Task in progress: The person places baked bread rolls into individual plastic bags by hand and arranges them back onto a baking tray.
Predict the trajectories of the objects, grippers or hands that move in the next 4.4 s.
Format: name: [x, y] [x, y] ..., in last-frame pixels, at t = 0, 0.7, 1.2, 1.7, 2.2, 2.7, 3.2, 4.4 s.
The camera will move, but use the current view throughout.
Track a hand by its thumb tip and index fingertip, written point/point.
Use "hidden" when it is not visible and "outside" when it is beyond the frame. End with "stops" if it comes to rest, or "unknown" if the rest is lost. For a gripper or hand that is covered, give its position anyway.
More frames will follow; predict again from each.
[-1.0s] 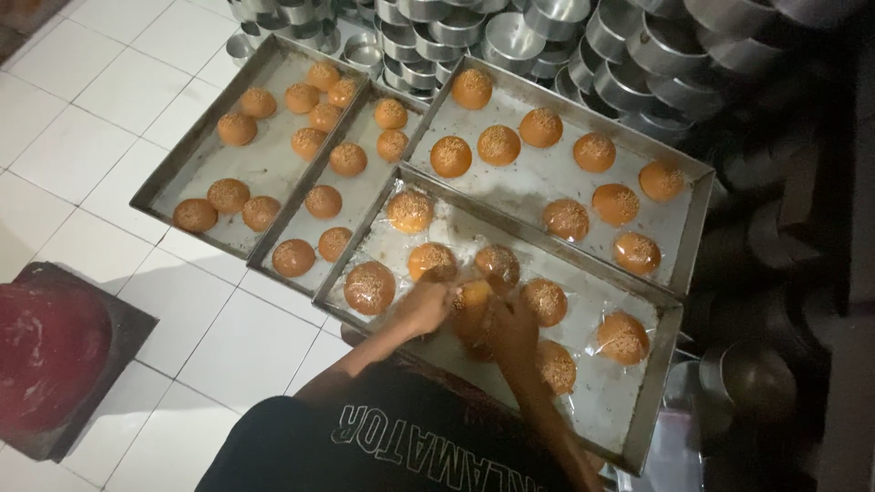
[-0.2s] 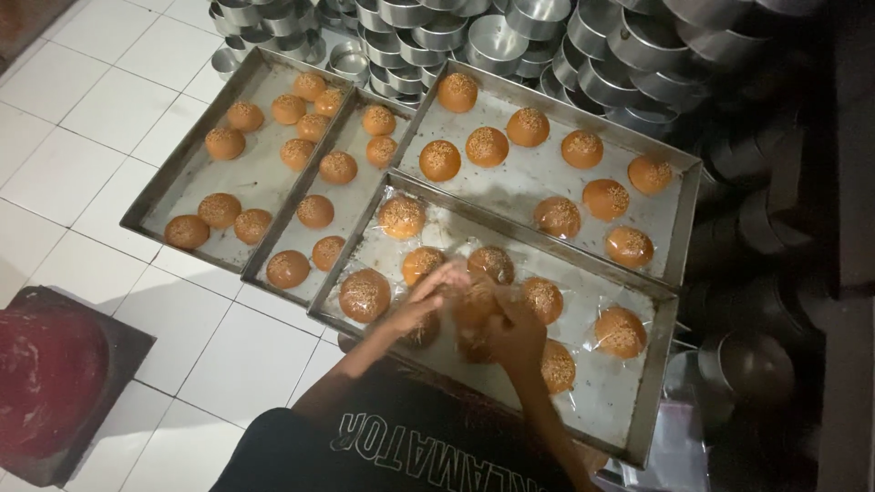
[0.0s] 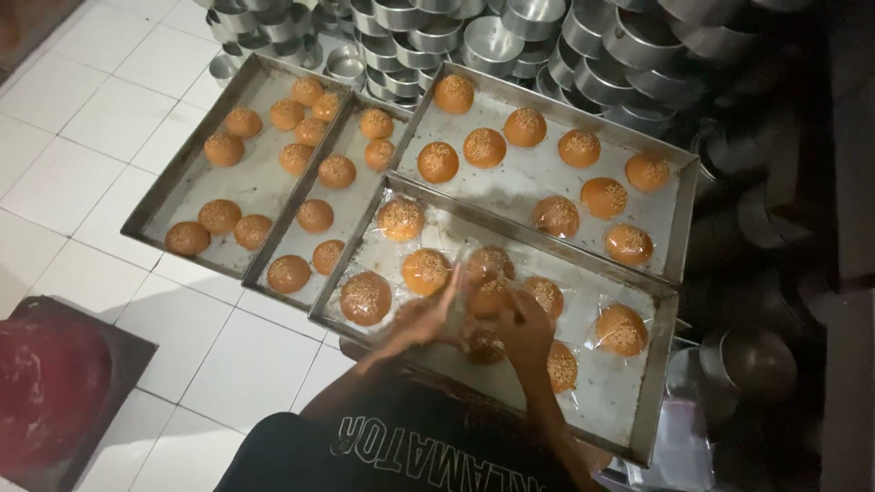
sesame bread roll in clear plastic bag: [488, 299] [474, 322] [481, 308] [481, 313] [486, 320] [476, 298] [485, 298] [470, 320]
left hand: [458, 317]/[461, 258] [464, 302]/[477, 269] [465, 266]/[483, 269] [476, 284]/[486, 272] [480, 290]/[496, 269] [450, 252]/[459, 233] [469, 259]/[481, 239] [453, 261]/[463, 236]
right hand: [510, 309]/[511, 285] [507, 317]/[512, 310] [524, 294]/[533, 295] [495, 275]/[503, 261] [510, 272]/[516, 270] [684, 286]/[676, 291] [504, 294]/[509, 270] [498, 312]/[505, 308]

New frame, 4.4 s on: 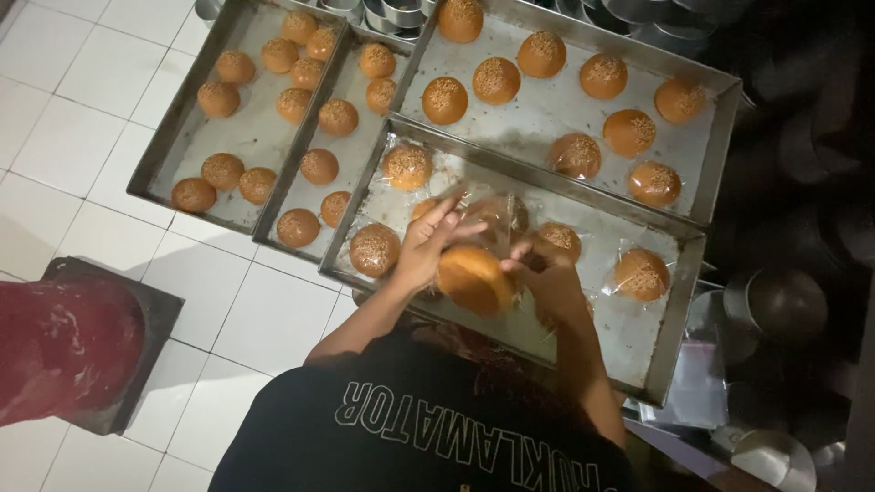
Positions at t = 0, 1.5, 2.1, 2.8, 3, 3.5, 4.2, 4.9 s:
sesame bread roll in clear plastic bag: [476, 277] [488, 319] [486, 322] [485, 292] [492, 255] [501, 187] [515, 130] [516, 138]
left hand: [454, 217]/[464, 189] [461, 263]/[482, 253] [451, 260]/[453, 269] [466, 243]/[452, 233] [473, 216]/[472, 199] [493, 224]/[487, 176] [505, 111]/[496, 100] [508, 143]/[506, 112]
right hand: [506, 267]/[513, 263] [554, 301]/[547, 271] [580, 313]/[559, 311] [549, 280]/[571, 280] [544, 257]/[561, 255] [494, 188]/[493, 179] [538, 122]/[538, 127] [524, 134]/[561, 120]

